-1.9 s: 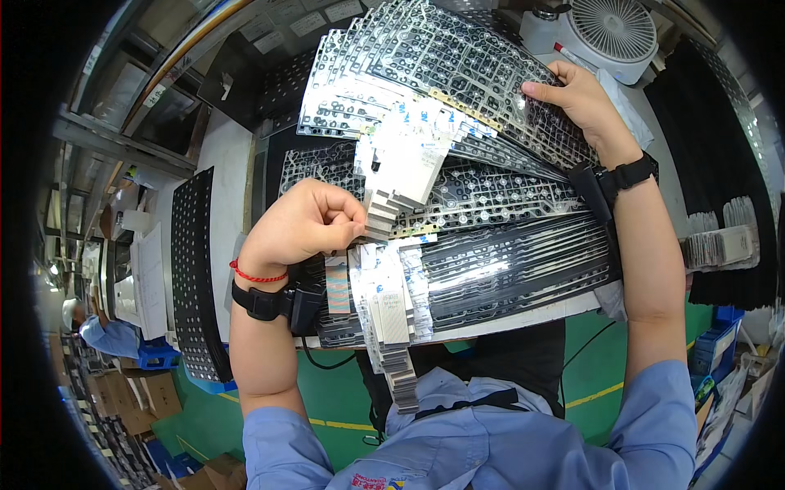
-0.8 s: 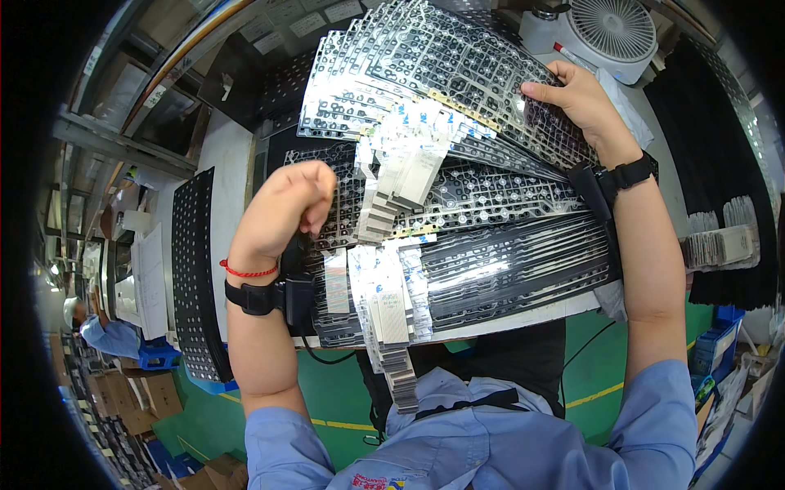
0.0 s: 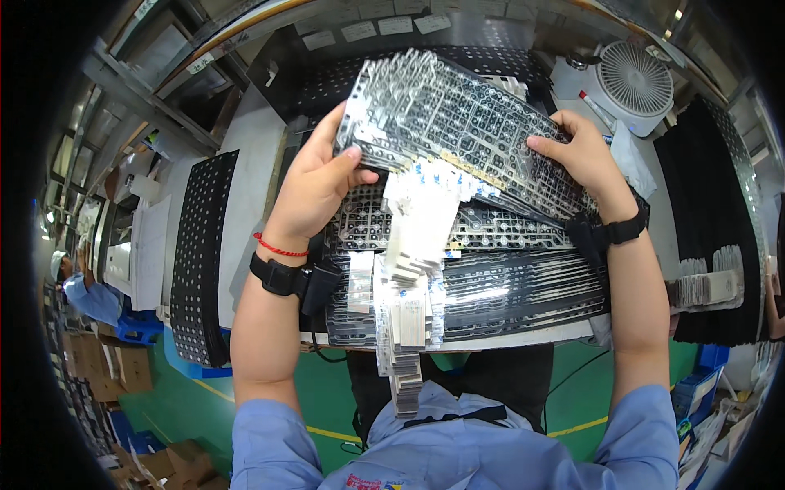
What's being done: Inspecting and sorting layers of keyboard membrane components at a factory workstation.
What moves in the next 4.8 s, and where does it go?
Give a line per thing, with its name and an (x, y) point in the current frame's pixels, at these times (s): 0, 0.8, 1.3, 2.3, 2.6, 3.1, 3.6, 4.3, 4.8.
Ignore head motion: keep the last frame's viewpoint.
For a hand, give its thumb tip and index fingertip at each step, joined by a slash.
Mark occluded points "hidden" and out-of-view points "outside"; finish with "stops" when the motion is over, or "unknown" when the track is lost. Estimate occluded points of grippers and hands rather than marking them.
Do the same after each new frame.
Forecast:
bunch of keyboard membrane sheets: (466, 141) (467, 148) (447, 153) (412, 76) stops
bunch of keyboard membrane sheets: (472, 229) (472, 229) (472, 229) (453, 200) (455, 199) (450, 198) (454, 183) (464, 171) (450, 183)
left hand: (358, 146)/(360, 105) (372, 176)/(374, 130) (343, 136)/(357, 143) (334, 162)/(330, 169) (331, 178)/(331, 150) (330, 174)/(320, 144) (348, 174)/(353, 141) (364, 176)/(367, 131) (339, 138)/(356, 113)
right hand: (529, 141)/(543, 136) (512, 146)/(520, 118) (513, 149)/(518, 110) (533, 213)/(525, 153) (533, 208)/(528, 150) (532, 196)/(535, 163) (548, 173)/(551, 161) (550, 167)/(555, 159) (540, 170)/(537, 156)

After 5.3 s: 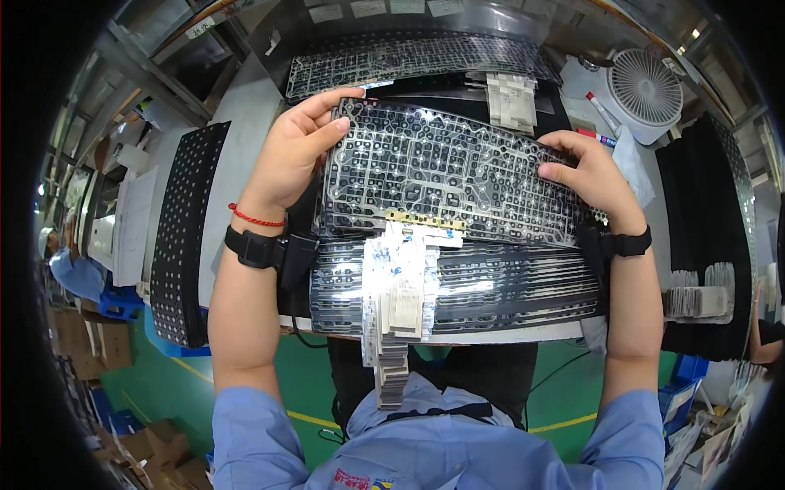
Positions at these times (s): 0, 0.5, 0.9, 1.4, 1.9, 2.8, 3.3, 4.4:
bunch of keyboard membrane sheets: (451, 174) (460, 167) (455, 174) (456, 170) (458, 169) (462, 155) (462, 163) (476, 135)
left hand: (348, 121)/(361, 95) (348, 127)/(366, 103) (348, 122)/(366, 102) (357, 129)/(375, 105) (347, 131)/(366, 107) (350, 123)/(366, 115) (358, 131)/(371, 120) (368, 130)/(380, 134)
right hand: (539, 172)/(538, 149) (544, 177)/(538, 148) (543, 179)/(535, 150) (542, 179)/(537, 154) (549, 173)/(547, 155) (558, 166)/(556, 153) (550, 171)/(544, 150) (564, 156)/(565, 147)

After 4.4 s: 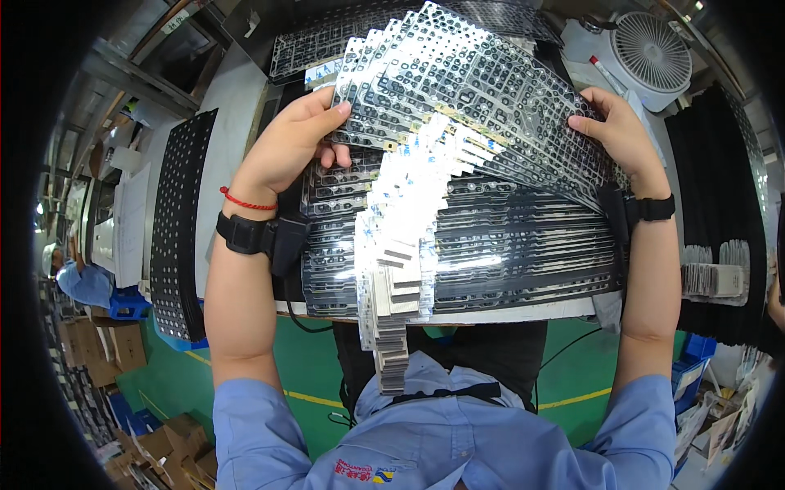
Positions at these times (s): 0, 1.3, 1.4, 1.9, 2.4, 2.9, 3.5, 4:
bunch of keyboard membrane sheets: (472, 100) (412, 23) stops
left hand: (353, 100)/(367, 104) (307, 103)/(305, 114) (331, 119)/(327, 119) (324, 135)/(333, 92) (324, 114)/(337, 71) (342, 111)/(356, 74) (344, 103)/(359, 78) (345, 100)/(357, 84)
right hand: (568, 120)/(569, 111) (542, 144)/(539, 113) (541, 144)/(539, 112) (542, 137)/(539, 106) (544, 130)/(542, 100) (546, 139)/(544, 108) stops

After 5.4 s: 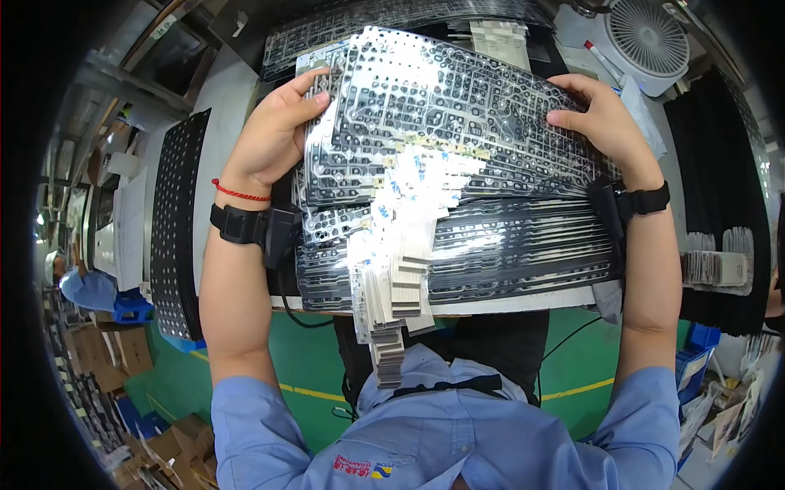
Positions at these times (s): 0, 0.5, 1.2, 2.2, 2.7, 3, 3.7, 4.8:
bunch of keyboard membrane sheets: (454, 108) (450, 112) (451, 112) (455, 105) (457, 102) (457, 101) (460, 100) (462, 86)
left hand: (325, 93)/(345, 73) (324, 92)/(341, 74) (328, 92)/(346, 75) (315, 86)/(342, 70) (325, 87)/(342, 69) (326, 89)/(338, 72) (317, 87)/(333, 71) (303, 79)/(321, 68)
right hand: (548, 117)/(546, 89) (542, 121)/(542, 97) (541, 125)/(540, 84) (550, 116)/(552, 81) (553, 115)/(556, 88) (554, 115)/(558, 86) (562, 110)/(563, 85) (573, 105)/(576, 76)

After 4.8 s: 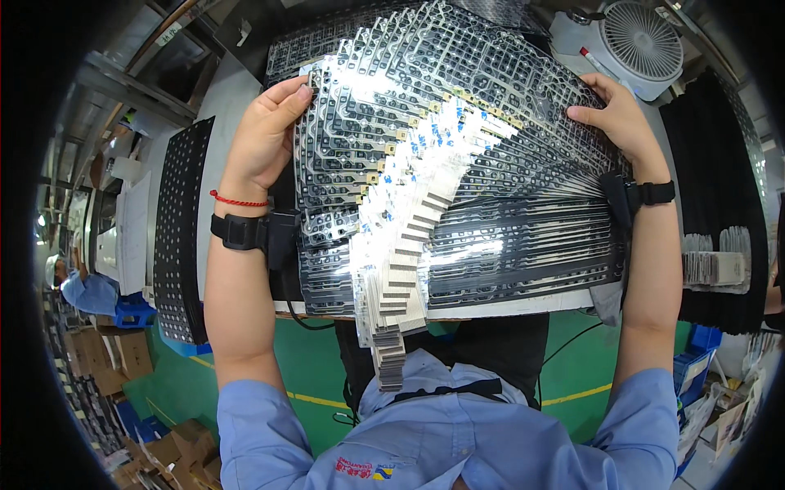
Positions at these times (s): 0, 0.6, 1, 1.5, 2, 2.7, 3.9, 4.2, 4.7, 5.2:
bunch of keyboard membrane sheets: (460, 96) (464, 98) (465, 96) (464, 97) (462, 101) (447, 120) (397, 22) stops
bunch of keyboard membrane sheets: hidden hidden hidden hidden hidden hidden (429, 170) (432, 169) (432, 143) (438, 106)
left hand: (306, 90)/(323, 79) (309, 92)/(327, 71) (310, 90)/(327, 71) (305, 84)/(321, 70) (331, 110)/(351, 96) (357, 110)/(364, 93) (312, 129)/(307, 146) (305, 154)/(305, 154) (298, 145)/(333, 67) (336, 143)/(287, 39)
right hand: (568, 112)/(571, 83) (572, 110)/(574, 84) (572, 109)/(574, 86) (574, 107)/(576, 84) (574, 111)/(575, 88) (519, 140)/(517, 77) (529, 146)/(527, 115) (532, 138)/(537, 111) (541, 120)/(544, 103) (541, 116)/(540, 97)

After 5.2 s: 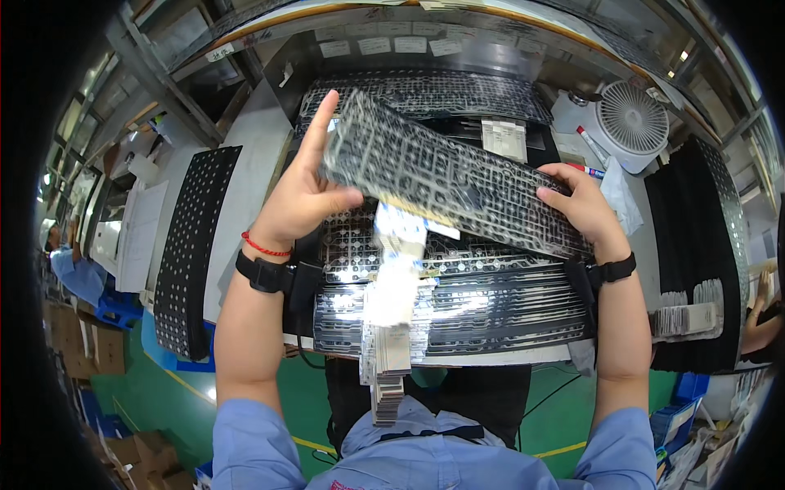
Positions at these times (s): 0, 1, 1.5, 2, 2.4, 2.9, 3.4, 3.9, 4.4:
bunch of keyboard membrane sheets: (451, 181) (439, 200) (439, 203) (444, 208) (447, 209) (449, 204) stops
left hand: (369, 205)/(333, 98) (345, 163)/(360, 125) (340, 146)/(372, 133) (354, 160)/(377, 144) (354, 162)/(370, 146) (356, 163)/(368, 140) (357, 160)/(371, 140) (360, 161)/(374, 146) (352, 165)/(369, 143)
right hand: (536, 193)/(536, 175) (523, 213)/(520, 173) (529, 204)/(525, 177) (534, 206)/(528, 177) (530, 207)/(528, 183) (529, 200)/(528, 179) (524, 202)/(525, 182) (528, 200)/(533, 187) (528, 201)/(532, 186)

